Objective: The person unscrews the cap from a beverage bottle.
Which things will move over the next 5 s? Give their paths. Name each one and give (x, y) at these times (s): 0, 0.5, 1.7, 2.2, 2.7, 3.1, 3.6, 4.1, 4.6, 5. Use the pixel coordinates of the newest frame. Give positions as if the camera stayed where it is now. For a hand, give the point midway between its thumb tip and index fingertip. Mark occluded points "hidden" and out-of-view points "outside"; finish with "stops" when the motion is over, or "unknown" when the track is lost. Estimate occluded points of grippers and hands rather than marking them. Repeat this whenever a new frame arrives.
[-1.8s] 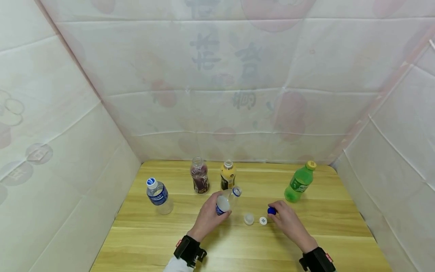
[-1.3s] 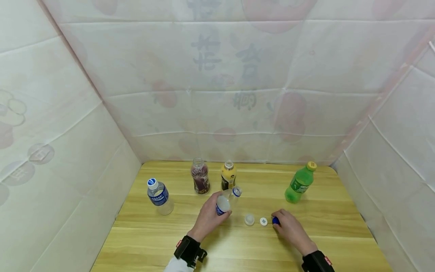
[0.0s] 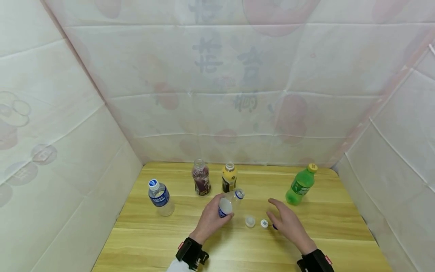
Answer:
clear bottle with blue label and blue neck ring: (226, 206) (231, 208) (233, 206) (243, 202) (256, 186) (253, 182) stops
left hand: (226, 207) (231, 209) (233, 207) (225, 207) (217, 207) (215, 210) (215, 210) (216, 208) (207, 199) (185, 184)
right hand: (266, 208) (249, 200) (235, 202) (249, 194) (260, 178) (256, 171) (251, 171) (251, 171) (260, 173) (263, 175)

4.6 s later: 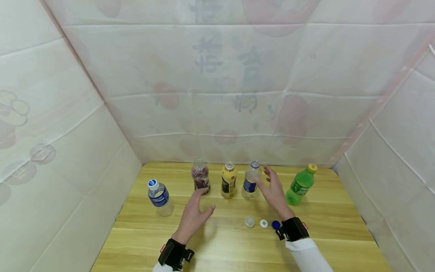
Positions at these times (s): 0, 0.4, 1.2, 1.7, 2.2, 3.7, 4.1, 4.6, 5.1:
blue-labelled Pocari Sweat bottle: (160, 199) (160, 199) (160, 199) (159, 198) (159, 197) (202, 201) (212, 206) (221, 210) (225, 212)
white bottle cap with blue logo: (152, 184) (152, 184) (152, 184) (152, 184) (153, 184) (210, 187) (222, 194) (233, 199) (239, 200)
left hand: (207, 199) (184, 184) (150, 188) (150, 191) (153, 192) (202, 199) (212, 205) (220, 212) (223, 212)
right hand: (259, 173) (263, 175) (267, 182) (266, 182) (266, 184) (258, 192) (245, 196) (236, 194) (232, 200)

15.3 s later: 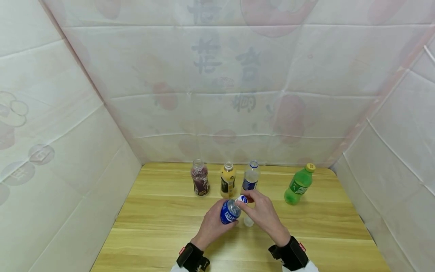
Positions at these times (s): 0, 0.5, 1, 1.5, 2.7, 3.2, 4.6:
blue-labelled Pocari Sweat bottle: (229, 213) (229, 213) (227, 212) (223, 211) (221, 210) (220, 210) (182, 190)
white bottle cap with blue logo: (243, 200) (243, 200) (251, 199) (269, 203) (286, 223) stops
left hand: (231, 213) (230, 213) (228, 213) (225, 211) (223, 210) (222, 210) (182, 188)
right hand: (236, 201) (237, 201) (246, 201) (264, 205) (282, 226) (281, 228) (284, 220)

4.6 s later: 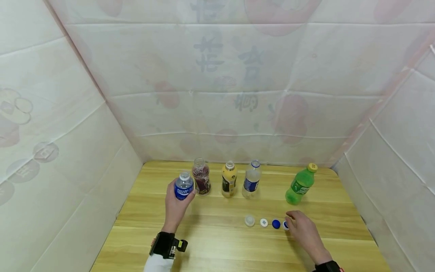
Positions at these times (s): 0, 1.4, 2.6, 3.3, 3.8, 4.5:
blue-labelled Pocari Sweat bottle: (184, 189) (174, 182) stops
left hand: (183, 187) (170, 180) (165, 179) (193, 197) (191, 201) (191, 202)
right hand: (286, 219) (291, 219) (317, 185) (311, 173) (307, 174) (307, 177)

